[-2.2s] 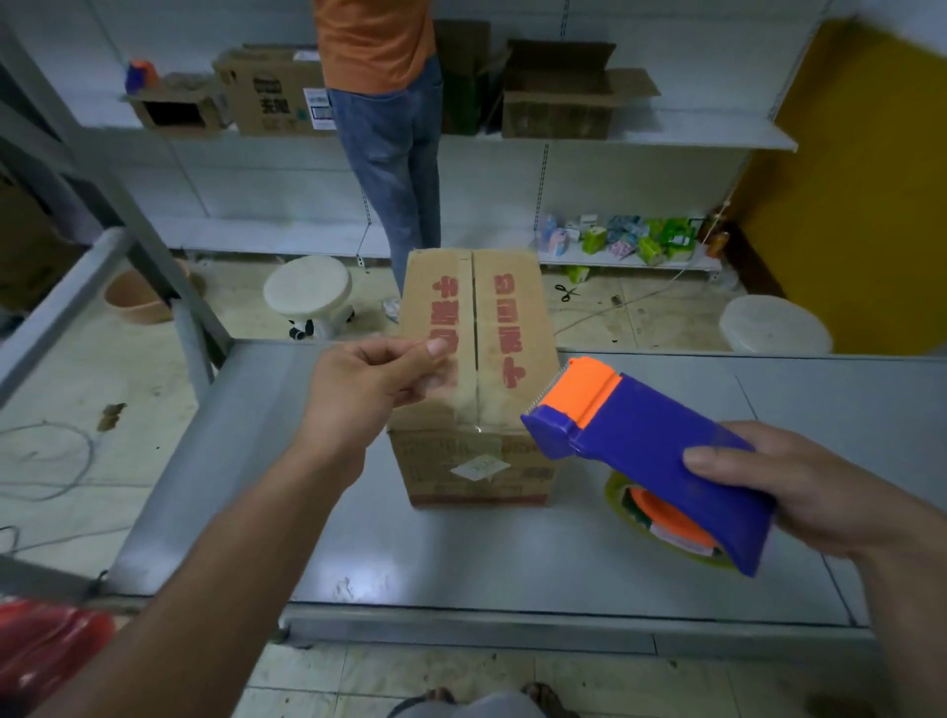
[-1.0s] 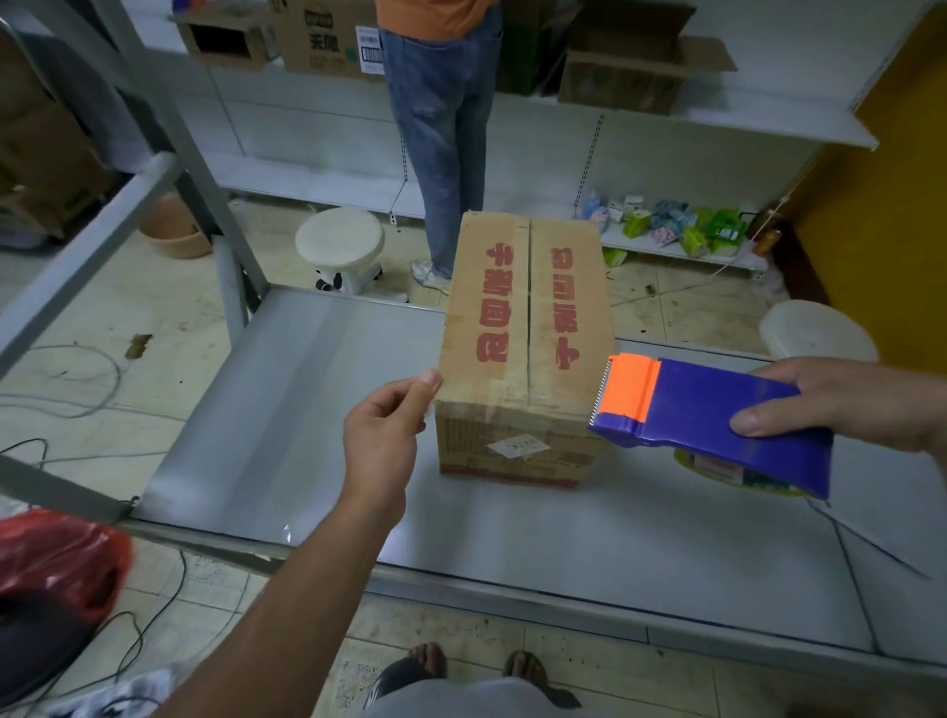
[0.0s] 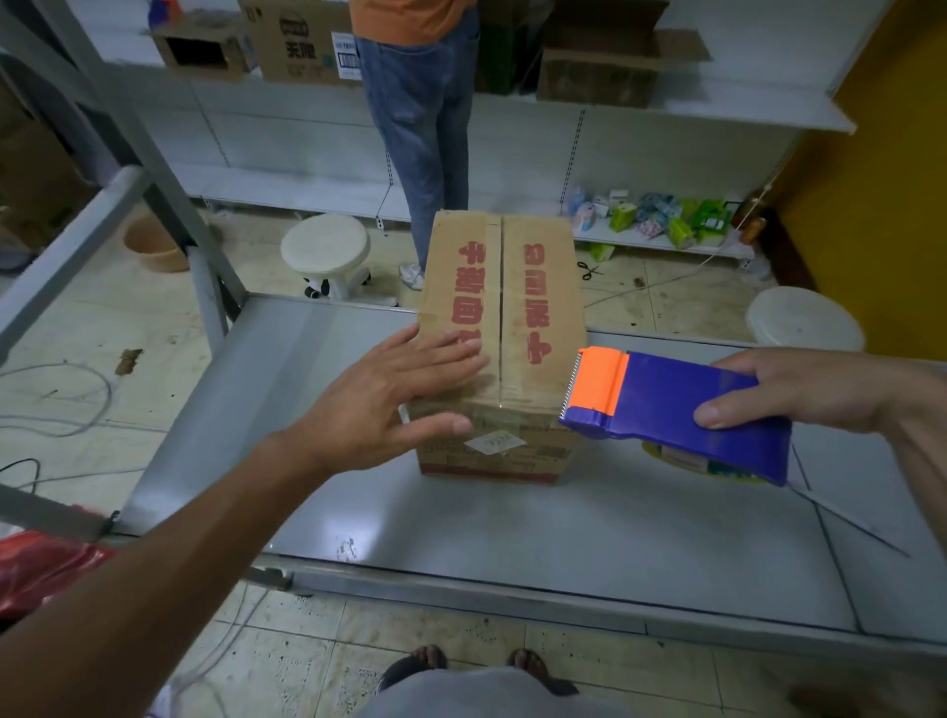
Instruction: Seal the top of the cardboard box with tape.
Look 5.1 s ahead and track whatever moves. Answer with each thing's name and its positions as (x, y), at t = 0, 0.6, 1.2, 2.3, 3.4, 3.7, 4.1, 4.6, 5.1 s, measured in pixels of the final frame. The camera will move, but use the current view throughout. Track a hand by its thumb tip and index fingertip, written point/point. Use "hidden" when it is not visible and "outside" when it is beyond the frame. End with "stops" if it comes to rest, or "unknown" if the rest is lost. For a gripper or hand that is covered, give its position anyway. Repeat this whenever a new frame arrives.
brown cardboard box with red lettering: (499, 343) (494, 338) (506, 340) (526, 349) (530, 348) (508, 345) (502, 344) (498, 349) (462, 358)
blue and orange tape dispenser: (678, 412) (673, 417) (756, 448) (784, 475) (703, 451) stops
left hand: (465, 410)/(475, 346) (541, 416)/(554, 360) (544, 416)/(560, 362) (602, 404)/(584, 352) (489, 400)/(476, 338) (483, 416)/(490, 366) (420, 361)/(414, 323) (385, 362)/(439, 349) (343, 284)/(374, 311)
right hand: (709, 432)/(673, 423) (711, 430)/(671, 428) (818, 480)/(751, 468) (750, 469)/(787, 456) (586, 443)/(616, 369) (553, 421)/(557, 373) (561, 406)/(596, 356) (600, 386)/(587, 362) (543, 384)/(556, 356)

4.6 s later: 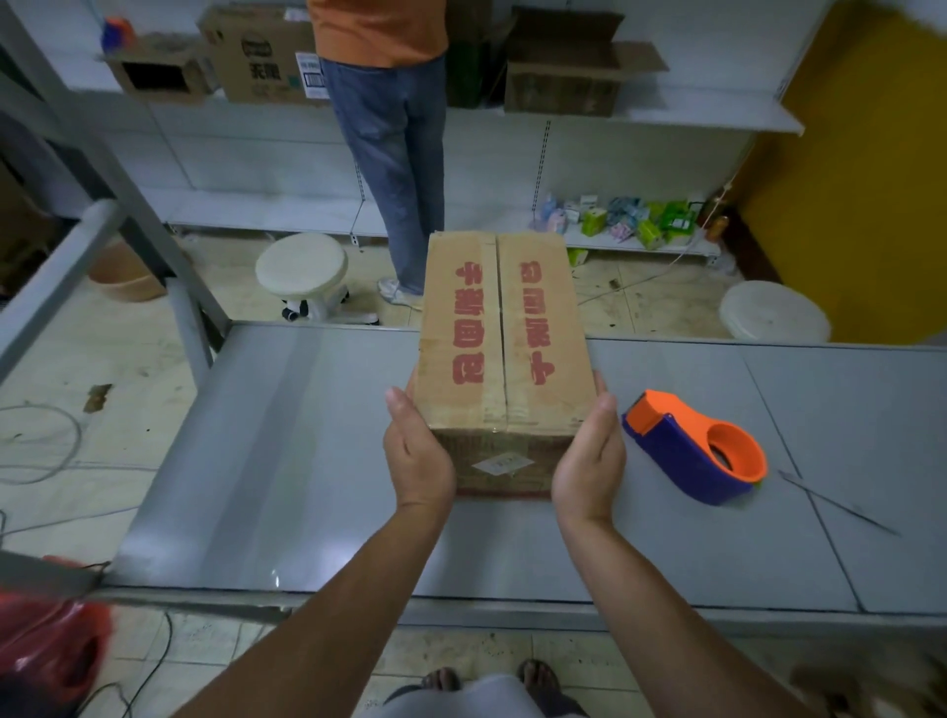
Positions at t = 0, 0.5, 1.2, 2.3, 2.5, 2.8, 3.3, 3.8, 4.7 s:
brown cardboard box with red lettering: (502, 364) (466, 376) (460, 367) (482, 360) (493, 374) stops
blue and orange tape dispenser: (694, 449) (694, 449) (694, 449) (694, 449) (690, 441) (689, 439) (716, 457) (613, 503) (651, 572)
left hand: (390, 386)/(440, 368) (339, 309)/(370, 334) (472, 448)/(490, 368) (559, 349)/(537, 300) (563, 347)/(534, 299) (564, 349)/(532, 302) (680, 319)/(662, 295) (574, 422)/(577, 424) (477, 382)/(486, 393)
right hand: (605, 395)/(587, 370) (549, 396)/(558, 367) (566, 355)/(597, 335) (592, 446)/(610, 433) (685, 443)/(717, 445) (676, 449)/(712, 450) (754, 511)/(733, 470) (657, 565)/(625, 511) (670, 630)/(635, 571)

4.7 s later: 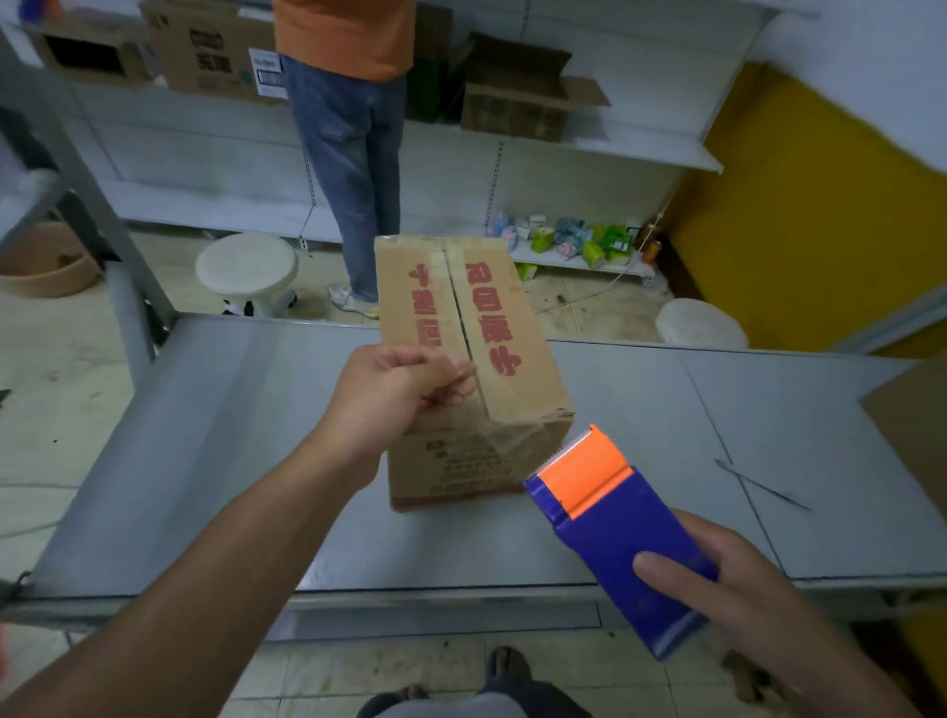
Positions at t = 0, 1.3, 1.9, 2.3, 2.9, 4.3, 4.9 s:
brown cardboard box with red lettering: (466, 370) (466, 370) (466, 370) (466, 370) (466, 370) (497, 367) (493, 363)
blue and orange tape dispenser: (621, 536) (678, 399) (667, 401) (667, 402) (660, 403) (721, 433) (687, 440)
left hand: (463, 361)/(472, 371) (343, 427)/(357, 423) (366, 436)/(378, 435) (381, 443)/(361, 430) (435, 410)/(391, 344) (560, 389)/(533, 343) (572, 387)/(526, 336)
right hand: (648, 572)/(608, 535) (712, 401)/(643, 396) (691, 407)/(653, 405) (679, 413)/(650, 410) (675, 413)/(647, 410) (748, 439)/(715, 444) (675, 443)/(686, 447)

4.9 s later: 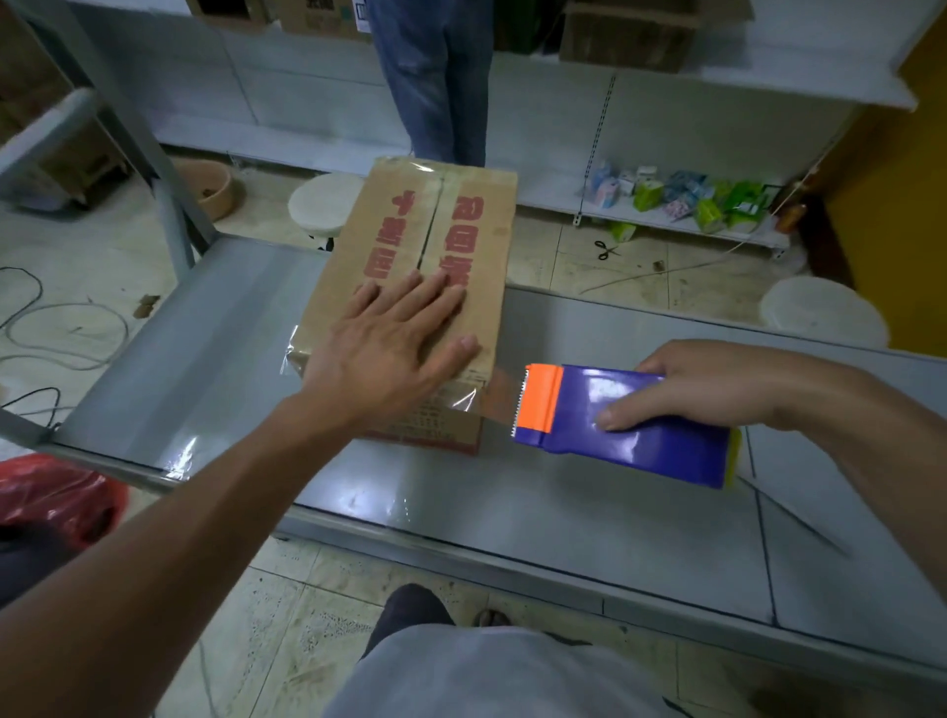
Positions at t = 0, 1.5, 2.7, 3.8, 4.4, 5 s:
brown cardboard box with red lettering: (413, 299) (385, 281) (398, 297) (391, 302) (406, 296) (409, 292)
left hand: (472, 334)/(462, 274) (390, 340)/(429, 274) (334, 307)/(319, 253) (287, 343)/(301, 252) (323, 355)/(313, 352) (347, 370)/(297, 397)
right hand: (587, 421)/(623, 431) (433, 373)/(457, 324) (504, 310)/(504, 294) (447, 360)/(510, 327) (449, 378)/(503, 420) (350, 502)/(378, 513)

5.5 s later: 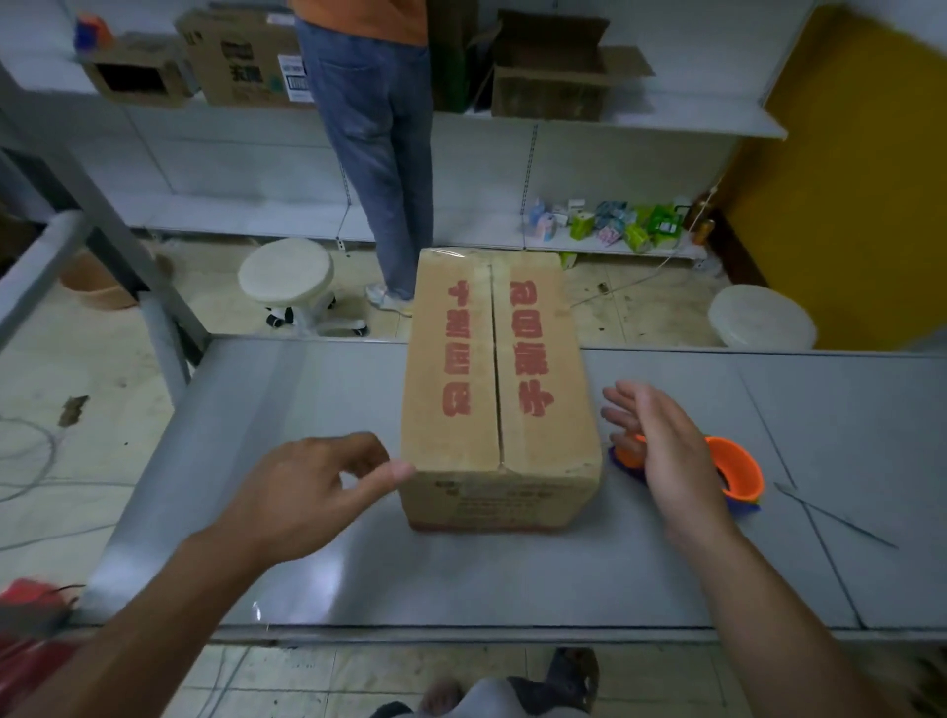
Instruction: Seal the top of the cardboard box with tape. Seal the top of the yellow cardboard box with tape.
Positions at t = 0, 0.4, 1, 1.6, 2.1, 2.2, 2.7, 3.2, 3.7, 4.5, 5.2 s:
brown cardboard box with red lettering: (496, 391) (495, 388) (294, 378) (196, 400) hidden hidden hidden hidden (203, 383) stops
yellow cardboard box: hidden hidden hidden hidden outside outside outside outside (774, 270) (492, 389) (557, 397)
left hand: (407, 460)/(391, 475) (443, 387)/(452, 348) (212, 352)/(207, 323) (226, 328)/(224, 281) (812, 403)/(796, 368) (922, 426)/(897, 392) outside outside (666, 269)/(635, 230) (428, 381)/(412, 335) (546, 429)/(546, 346)
right hand: (636, 388)/(610, 384) (555, 419)/(582, 375) (349, 391)/(359, 345) (341, 339)/(356, 313) outside outside outside outside (784, 328)/(783, 304) (572, 454)/(561, 437) (667, 388)/(663, 365)

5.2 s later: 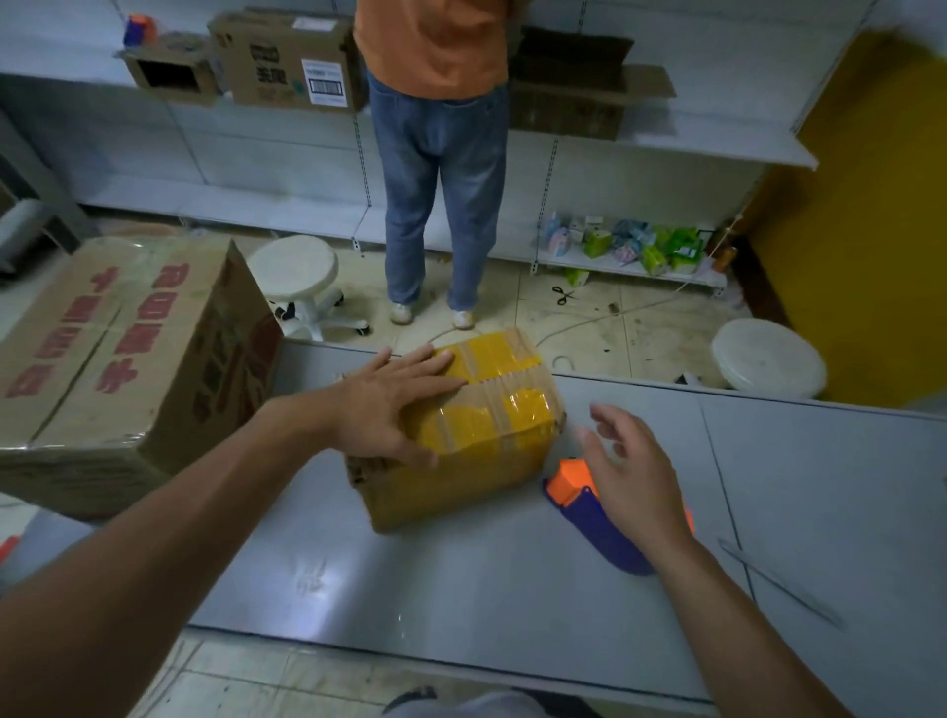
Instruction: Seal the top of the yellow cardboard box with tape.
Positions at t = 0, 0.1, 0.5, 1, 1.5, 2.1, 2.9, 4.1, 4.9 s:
blue and orange tape dispenser: (610, 518) (610, 518) (610, 518) (610, 518) (610, 518) (613, 508) (643, 467) (612, 469) (600, 409)
yellow cardboard box: (453, 426) (451, 431) (441, 428) (431, 426) (436, 429) (434, 437) (434, 447) stops
left hand: (441, 458)/(468, 371) (431, 463)/(473, 379) (471, 423)/(472, 359) (461, 397)/(471, 361) (473, 401)/(476, 356) (524, 418)/(524, 368) (531, 355)/(537, 338) (538, 367)/(553, 389) (361, 288)/(380, 304)
right hand: (582, 428)/(589, 402) (558, 390)/(574, 354) (497, 395)/(518, 352) (477, 412)/(499, 360) (577, 406)/(577, 404) (597, 526)/(622, 460) (658, 503)/(677, 411) (625, 491)/(622, 410) (597, 394)/(582, 373)

